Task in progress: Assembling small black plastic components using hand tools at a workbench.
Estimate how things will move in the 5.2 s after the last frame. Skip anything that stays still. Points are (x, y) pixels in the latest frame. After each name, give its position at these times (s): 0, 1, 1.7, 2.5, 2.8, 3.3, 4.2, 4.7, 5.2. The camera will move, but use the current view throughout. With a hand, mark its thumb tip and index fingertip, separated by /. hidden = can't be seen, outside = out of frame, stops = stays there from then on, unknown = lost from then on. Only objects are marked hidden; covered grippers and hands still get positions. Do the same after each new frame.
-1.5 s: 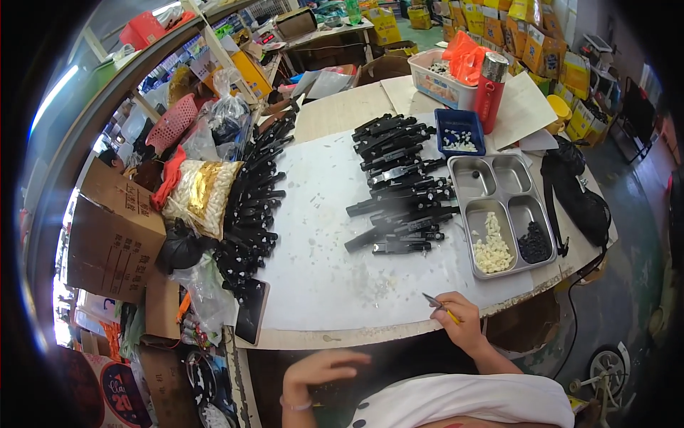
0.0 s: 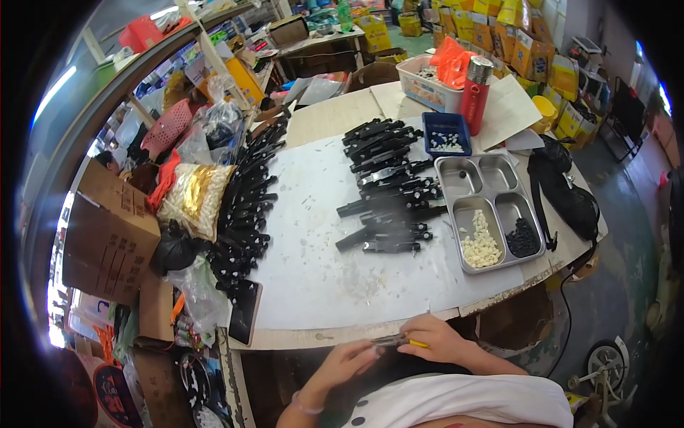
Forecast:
yellow-handled needle-nose pliers: (404, 340) (462, 249) (434, 270) (404, 326) (406, 323) (419, 284) (407, 279) (397, 282) (393, 294)
black plastic component: hidden (396, 207) (398, 255) (324, 368) hidden hidden hidden hidden hidden
black plastic component: (357, 238) (357, 238) (357, 238) (357, 238) (357, 238) (371, 265) hidden hidden hidden
black plastic component: hidden hidden (341, 195) (341, 195) (341, 195) (341, 195) (341, 195) (340, 208) (355, 290)
left hand: (373, 351)/(380, 349) (416, 212)/(411, 203) (400, 258)/(399, 241) (338, 373)/(341, 363) (364, 278)/(365, 256) (377, 268)/(378, 251) (334, 339)/(338, 316) (350, 213)/(350, 198) (366, 288)/(363, 274)
right hand: (406, 339)/(412, 334) (461, 260)/(460, 265) (432, 278)/(431, 277) (401, 334)/(405, 329) (403, 328)/(410, 324) (416, 293)/(420, 288) (404, 291)/(410, 288) (397, 288)/(404, 286) (394, 300)/(398, 298)

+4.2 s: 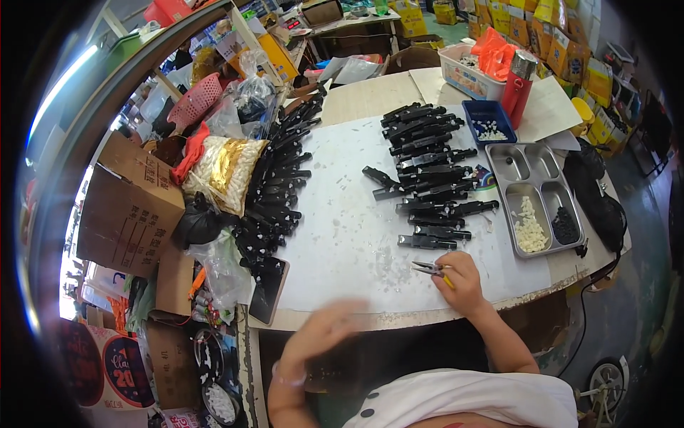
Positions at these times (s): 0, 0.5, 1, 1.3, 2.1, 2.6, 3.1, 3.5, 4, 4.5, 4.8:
yellow-handled needle-nose pliers: (436, 271) (426, 273) (421, 284) (423, 293) (462, 301) (467, 281) (427, 338) (464, 292) (494, 278) (452, 287) (429, 336)
black plastic component: (379, 178) (373, 191) (385, 279) (389, 290) hidden hidden hidden hidden hidden hidden hidden
black plastic component: (426, 243) (426, 243) (426, 243) (426, 243) (421, 244) (428, 268) (389, 345) hidden hidden hidden hidden
black plastic component: (442, 233) (442, 233) (442, 233) (442, 233) (442, 233) (442, 233) (442, 233) (442, 233) (430, 253) (412, 286) (378, 356)
left hand: (356, 327)/(363, 303) (381, 197)/(383, 182) (394, 277)/(393, 262) (396, 290)/(393, 279) (438, 263)/(443, 251) (432, 278)/(434, 264) (394, 345)/(403, 339) (394, 351)/(405, 326) (445, 269)/(449, 257) (426, 287)/(423, 278) (385, 356)/(391, 357)
right hand: (432, 283)/(439, 279) (425, 279)/(432, 277) (422, 291)/(426, 289) (419, 303)/(428, 299) (457, 306)/(457, 308) (465, 288)/(469, 286) (427, 338)/(438, 333) (456, 301)/(461, 299) (485, 286)/(488, 284) (445, 297)/(454, 293) (437, 335)/(448, 329)

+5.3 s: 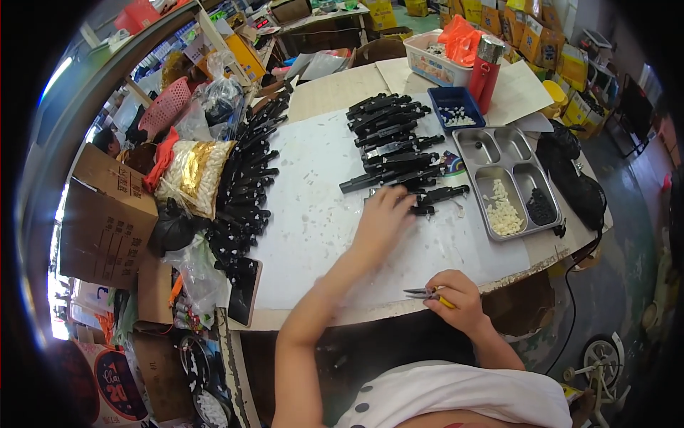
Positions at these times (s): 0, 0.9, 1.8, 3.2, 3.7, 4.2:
yellow-handled needle-nose pliers: (431, 295) (432, 282) (456, 287) (466, 278) (461, 293) (437, 258)
black plastic component: (404, 209) (390, 290) hidden hidden hidden hidden
black plastic component: (392, 200) (392, 200) (410, 219) (321, 369) hidden hidden
black plastic component: (445, 194) (445, 194) (445, 194) (445, 194) (447, 193) (405, 246)
left hand: (407, 227)/(410, 206) (403, 287)/(407, 289) (417, 227)/(407, 218) (340, 355)/(345, 338) (458, 199)/(458, 189) (413, 249)/(409, 237)
right hand: (426, 301)/(437, 297) (425, 290)/(438, 285) (447, 291)/(456, 287) (454, 288)/(460, 283) (453, 298)/(457, 292) (434, 264)/(440, 262)

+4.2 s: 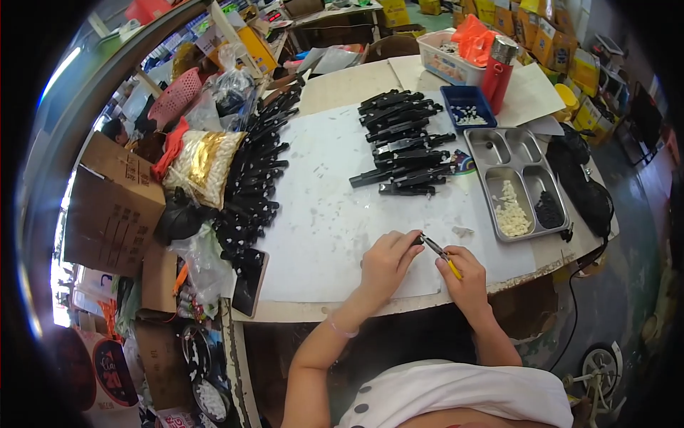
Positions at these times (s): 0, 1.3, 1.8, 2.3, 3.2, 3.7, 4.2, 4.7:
yellow-handled needle-nose pliers: (444, 256) (459, 231) (431, 241) (423, 252) (440, 284) (450, 245) (433, 269) (448, 275)
black plastic component: (406, 189) (397, 198) (390, 239) (383, 247) hidden hidden hidden hidden
black plastic component: hidden hidden hidden hidden (416, 170) (409, 229) (393, 271) (332, 338)
left hand: (420, 246)/(416, 233) (420, 206)/(422, 196) (403, 238)/(401, 224) (393, 250)/(389, 237) (438, 164)/(441, 151) (421, 230)/(419, 212) (407, 272)/(408, 263) (343, 340)/(348, 333)
right hand: (439, 262)/(446, 260) (458, 238)/(456, 244) (428, 248)/(435, 246) (416, 262)/(424, 259) (437, 287)/(436, 287) (448, 254)/(449, 252) (426, 279)/(437, 276) (439, 285)/(442, 283)

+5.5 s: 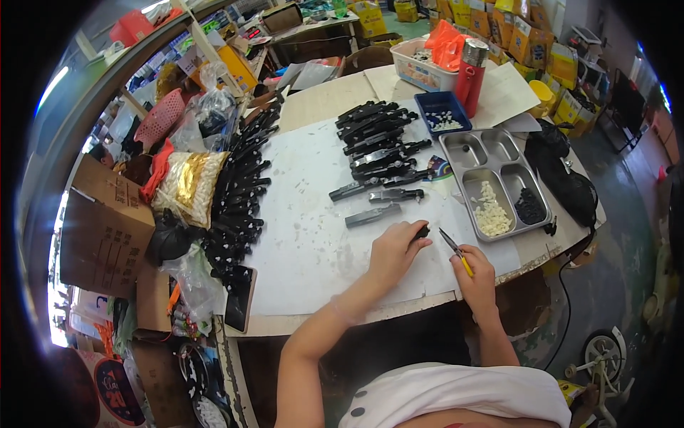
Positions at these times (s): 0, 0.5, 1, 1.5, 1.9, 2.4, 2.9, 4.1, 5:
yellow-handled needle-nose pliers: (457, 251) (426, 270) (407, 290) (420, 330) (411, 277) (429, 266) stops
black plastic component: (414, 234) (377, 274) (357, 303) (374, 354) (343, 332) (304, 357) hidden hidden hidden
black plastic component: (373, 214) (373, 214) (373, 214) (373, 214) (373, 214) (373, 214) (373, 214) (376, 221) (369, 262)
left hand: (429, 241)/(424, 223) (395, 272)/(396, 270) (373, 304)/(379, 291) (392, 354)/(398, 365) (351, 329)/(364, 333) (316, 356)/(317, 352) (320, 360)/(322, 350) (392, 229)/(390, 217) (371, 268)/(377, 256)
right hand: (455, 259)/(457, 256) (417, 280)/(427, 277) (401, 302)/(412, 293) (415, 333)/(432, 314) (416, 305)/(426, 282) unknown

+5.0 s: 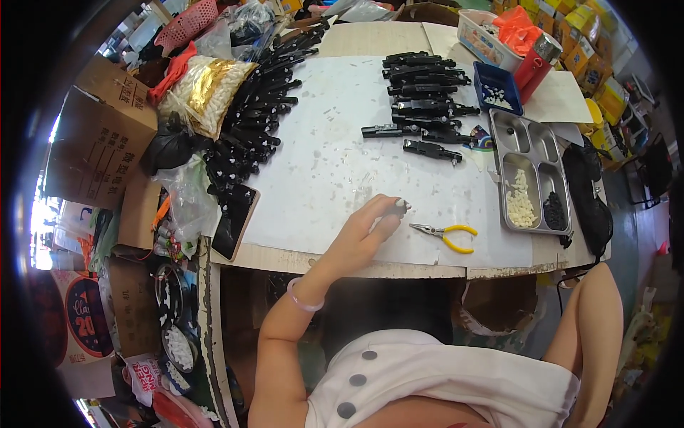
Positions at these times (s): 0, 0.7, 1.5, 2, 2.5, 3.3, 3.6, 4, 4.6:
yellow-handled needle-nose pliers: (444, 233) (441, 234) (412, 240) (436, 246) (465, 248) (417, 226) (414, 238) (428, 247) (436, 216)
black plastic component: (389, 211) (391, 233) (377, 227) (303, 298) hidden hidden hidden hidden hidden
black plastic component: (432, 151) (432, 151) (432, 151) (432, 151) (426, 152) (374, 213) (372, 233) (299, 300) hidden
left hand: (394, 218)/(402, 207) (399, 234)/(407, 219) (383, 227)/(383, 215) (320, 307)/(323, 296) (450, 162)/(455, 151) (389, 213)/(389, 199) (388, 235)/(387, 225) (322, 303)/(326, 286) (427, 136)/(424, 115)
right hand: (504, 388)/(496, 370) (449, 245)/(456, 235) (411, 249)/(418, 249) (432, 251)/(428, 251) (467, 248)/(456, 252) (416, 234)/(421, 234) (409, 248)/(417, 245) (421, 253)/(418, 253) (435, 225)/(437, 226)

